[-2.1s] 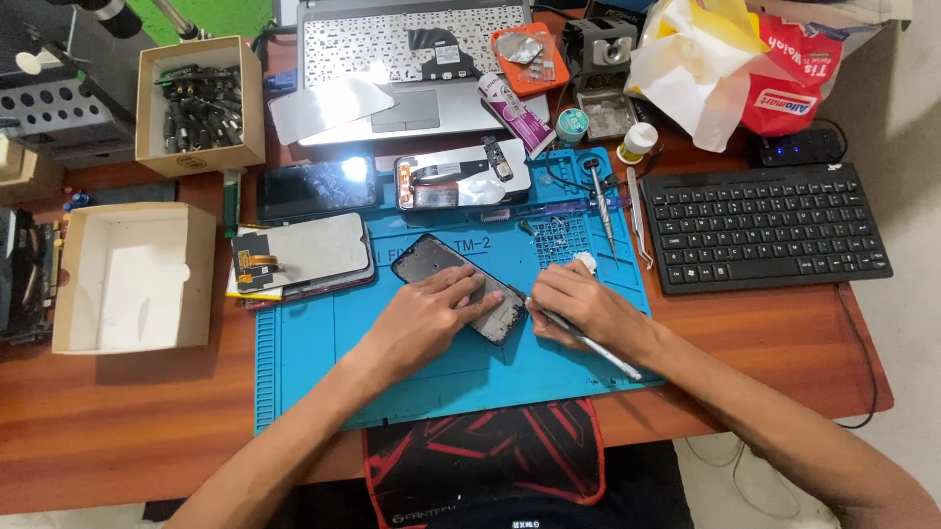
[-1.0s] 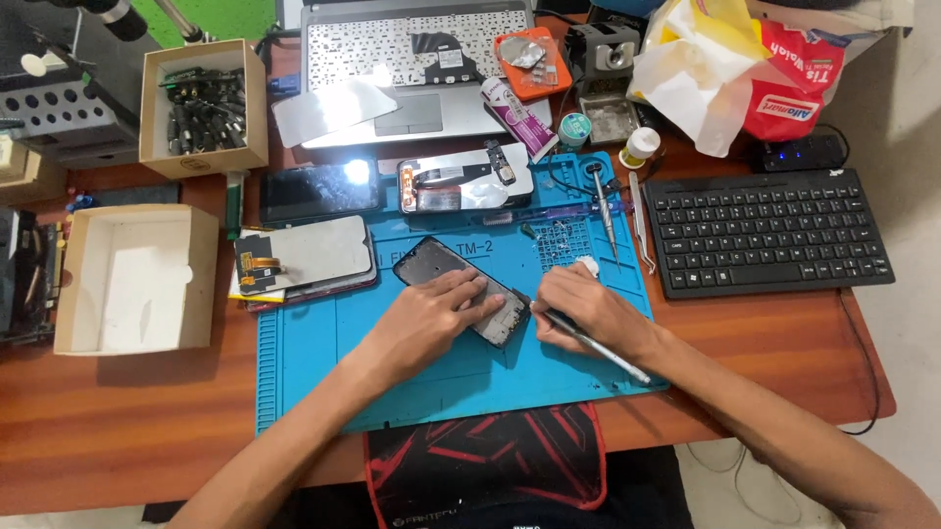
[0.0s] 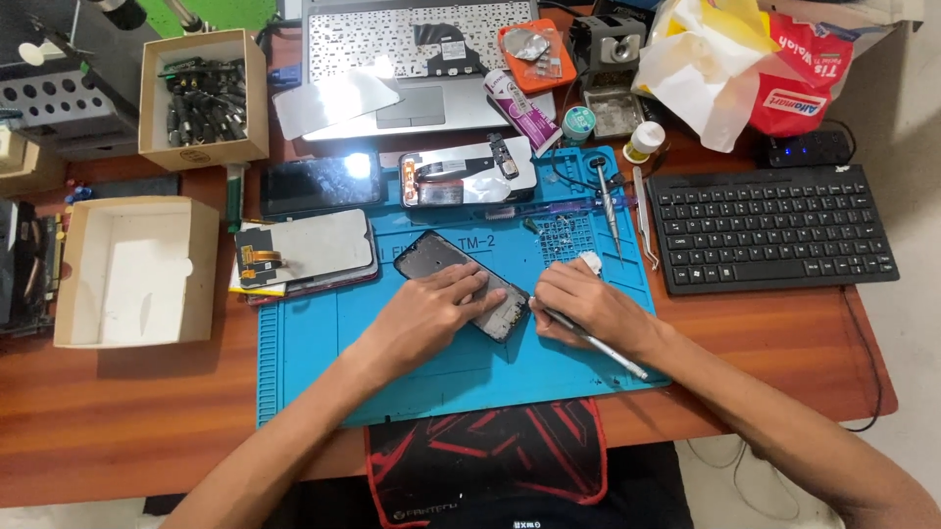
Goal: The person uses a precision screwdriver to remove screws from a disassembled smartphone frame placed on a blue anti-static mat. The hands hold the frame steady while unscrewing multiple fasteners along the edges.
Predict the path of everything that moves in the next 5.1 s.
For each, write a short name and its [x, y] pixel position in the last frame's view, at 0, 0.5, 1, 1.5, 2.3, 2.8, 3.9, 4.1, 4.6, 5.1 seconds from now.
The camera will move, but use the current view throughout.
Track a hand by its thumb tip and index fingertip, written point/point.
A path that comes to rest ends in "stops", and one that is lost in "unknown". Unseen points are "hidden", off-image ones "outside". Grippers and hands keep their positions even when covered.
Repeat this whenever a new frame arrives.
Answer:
slim silver precision tool: [590, 339] [587, 336] [591, 337] [587, 338] [587, 333] [590, 333] [586, 334] [577, 327] [588, 335] [572, 327]

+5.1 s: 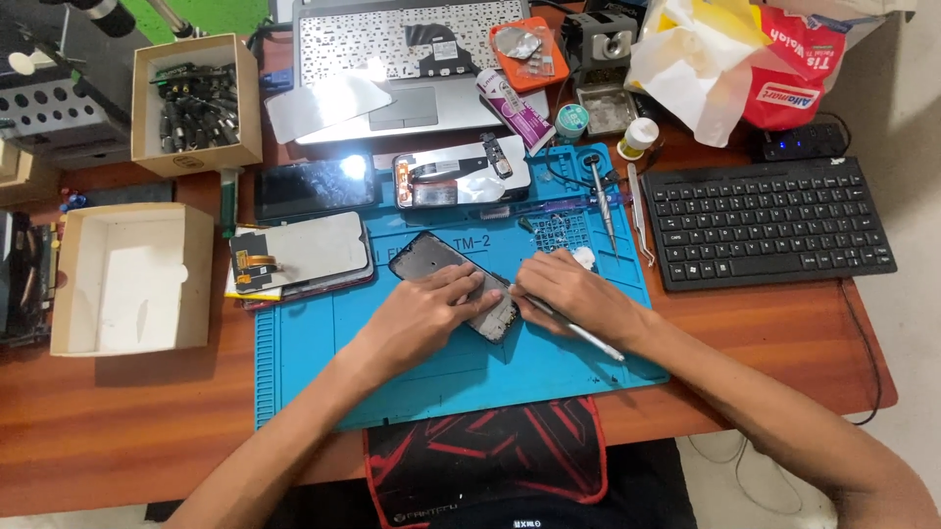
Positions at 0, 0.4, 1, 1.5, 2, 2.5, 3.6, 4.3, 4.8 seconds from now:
slim silver precision tool: [568, 325] [571, 325] [575, 327] [587, 330] [579, 327] [573, 323] [578, 323] [571, 319] [590, 330]

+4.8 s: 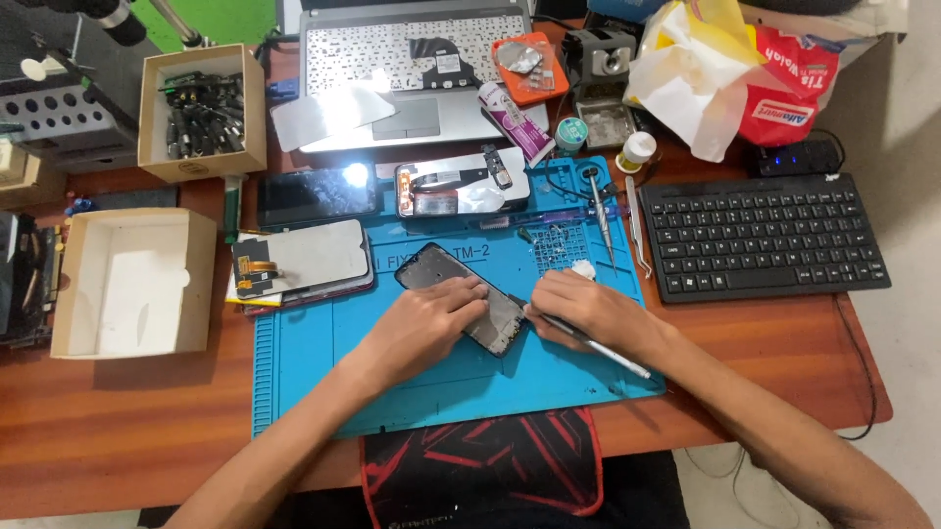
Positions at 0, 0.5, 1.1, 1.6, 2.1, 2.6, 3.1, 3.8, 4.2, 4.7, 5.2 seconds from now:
slim silver precision tool: [588, 342] [589, 353] [584, 360] [578, 353] [586, 357] [577, 353] [590, 356] [582, 349] [577, 349] [564, 338] [584, 350]
left hand: [470, 315]/[491, 306] [466, 322]/[491, 305] [469, 318]/[491, 307] [473, 314]/[492, 307] [473, 313]/[491, 308] [472, 317]/[491, 309] [471, 317]/[490, 306] [469, 317]/[486, 308] [469, 320]/[487, 309] [471, 319]/[488, 311] [491, 319]/[496, 320]
right hand: [524, 317]/[537, 321] [523, 324]/[536, 326] [529, 327]/[541, 333] [522, 315]/[533, 323] [529, 323]/[542, 332] [518, 322]/[532, 326] [530, 321]/[543, 330] [518, 317]/[535, 320] [514, 318]/[531, 321] [506, 304]/[517, 310] [525, 315]/[537, 322]

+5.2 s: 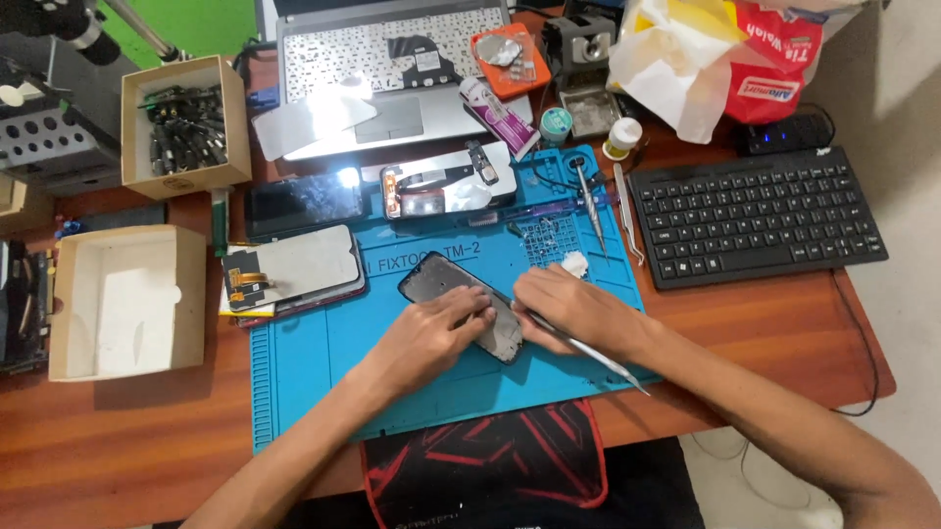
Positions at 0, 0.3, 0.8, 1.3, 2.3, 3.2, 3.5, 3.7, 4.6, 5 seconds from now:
black and grey smartphone frame: [463, 307] [465, 309] [464, 311] [463, 309] [465, 309] [465, 310] [463, 309] [465, 309] [483, 324] [484, 326]
slim silver precision tool: [576, 344] [580, 348] [579, 347] [563, 331] [570, 326] [558, 321] [561, 319] [562, 318] [563, 327] [564, 327]
left hand: [482, 318]/[487, 318] [481, 323]/[493, 317] [477, 327]/[494, 317] [475, 330]/[496, 313] [472, 331]/[493, 314] [475, 334]/[494, 315] [475, 325]/[494, 313] [451, 309]/[473, 295] [463, 327]/[478, 317] [466, 327]/[479, 316]
right hand: [516, 312]/[529, 319] [518, 315]/[529, 320] [512, 315]/[530, 323] [502, 301]/[510, 300] [513, 301]/[521, 309] [501, 303]/[515, 302] [503, 302]/[515, 303] [505, 298]/[517, 301] [505, 306]/[520, 311] [508, 309]/[519, 311]

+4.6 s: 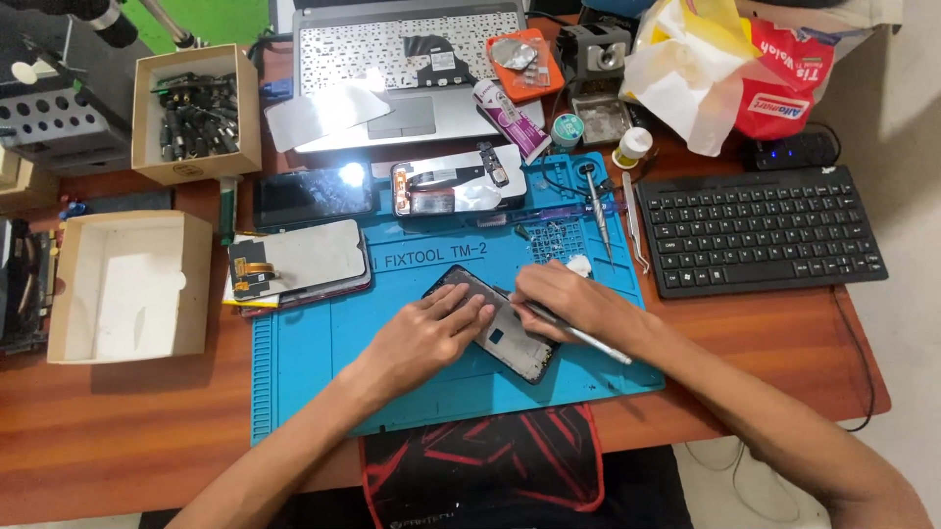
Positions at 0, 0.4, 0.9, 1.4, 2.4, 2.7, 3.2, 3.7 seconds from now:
slim silver precision tool: [570, 329] [571, 329] [582, 333] [568, 327] [574, 330] [571, 329] [582, 338] [583, 361]
right hand: [513, 306]/[528, 311] [515, 309]/[527, 312] [526, 310]/[542, 317] [511, 306]/[524, 309] [515, 306]/[530, 313] [518, 305]/[523, 309] [524, 324]/[539, 318] [525, 326]/[538, 331]

